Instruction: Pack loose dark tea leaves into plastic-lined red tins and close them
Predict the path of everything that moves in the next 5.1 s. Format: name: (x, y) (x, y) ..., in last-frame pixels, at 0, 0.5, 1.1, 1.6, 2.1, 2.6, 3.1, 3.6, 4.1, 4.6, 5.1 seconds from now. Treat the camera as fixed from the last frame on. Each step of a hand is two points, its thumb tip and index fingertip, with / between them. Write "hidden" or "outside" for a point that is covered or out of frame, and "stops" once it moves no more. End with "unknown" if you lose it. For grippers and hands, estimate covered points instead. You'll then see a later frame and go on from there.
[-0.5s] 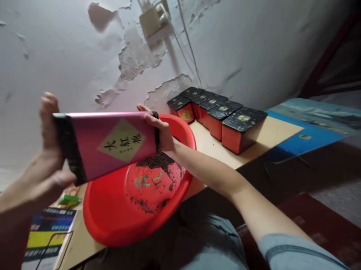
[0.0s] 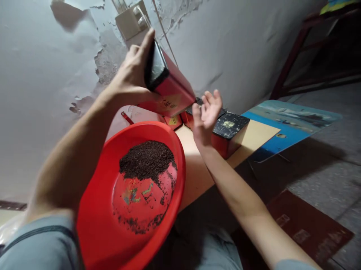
red tea tin with gold diamond label: (172, 86) (177, 112) (180, 125) (189, 121) stops
black tin lid with gold emblem: (155, 66) (169, 97) (177, 113) (182, 113) stops
open red tin with plastic liner: (72, 177) (72, 177) (72, 177) (72, 177) (72, 177) (74, 180) (60, 187) (40, 203) (110, 199) (106, 181) (89, 196)
right hand: (198, 109)/(224, 87) (210, 140)/(250, 119) (210, 137)/(249, 124) (133, 120)/(136, 101) unknown

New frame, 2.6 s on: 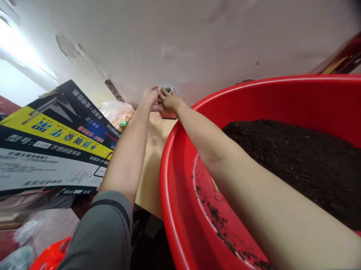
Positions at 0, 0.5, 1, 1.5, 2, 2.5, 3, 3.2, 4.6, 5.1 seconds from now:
open red tin with plastic liner: (166, 101) (155, 100) (290, 150) (294, 220) (274, 163) (273, 175) stops
left hand: (160, 94)/(160, 88) (156, 101)/(157, 102) unknown
right hand: (159, 106)/(156, 96) (161, 108)/(160, 104) unknown

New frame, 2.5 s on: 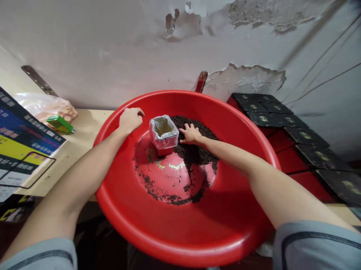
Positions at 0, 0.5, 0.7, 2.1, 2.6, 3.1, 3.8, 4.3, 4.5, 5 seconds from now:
left hand: (139, 117)/(146, 115) (143, 131)/(149, 129) (139, 130)/(147, 128) unknown
right hand: (180, 141)/(179, 130) (181, 140)/(180, 129) (182, 138)/(180, 128) (156, 113)/(161, 103) (157, 109)/(159, 105) (159, 94)/(157, 108) (173, 115)/(178, 108) (178, 137)/(184, 127) (181, 136)/(184, 128) (183, 136)/(184, 127)

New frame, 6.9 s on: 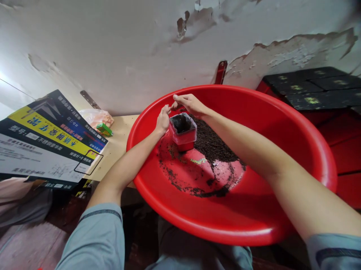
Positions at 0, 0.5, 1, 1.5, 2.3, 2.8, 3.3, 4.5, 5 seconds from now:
right hand: (172, 92)/(176, 105) (212, 154)/(237, 132) (205, 138)/(213, 122) (203, 137)/(211, 121) (207, 128)/(209, 117) (199, 111)/(205, 104) (175, 101)/(179, 95) (195, 102)/(198, 104) (226, 137)/(238, 135)

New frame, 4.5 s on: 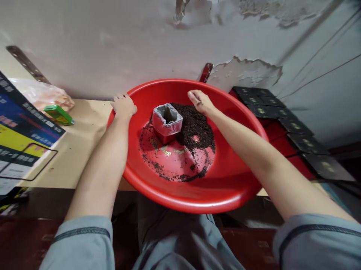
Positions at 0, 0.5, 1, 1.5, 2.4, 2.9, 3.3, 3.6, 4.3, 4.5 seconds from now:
left hand: (135, 107)/(124, 95) (136, 107)/(125, 96) (141, 105)/(126, 94) (139, 106)/(126, 95) (139, 105)/(125, 95) (138, 105)/(127, 93) (157, 84)/(161, 85) (162, 86)/(169, 90) (159, 100)/(156, 96) (162, 111)/(157, 107)
right hand: (185, 97)/(186, 100) (205, 134)/(213, 132) (209, 123)/(205, 121) (183, 133)/(192, 137) (190, 120)/(194, 117) (196, 106)/(198, 104) (177, 86)/(179, 83) (166, 87)/(168, 89) (180, 85)/(175, 92) (193, 109)/(198, 107)

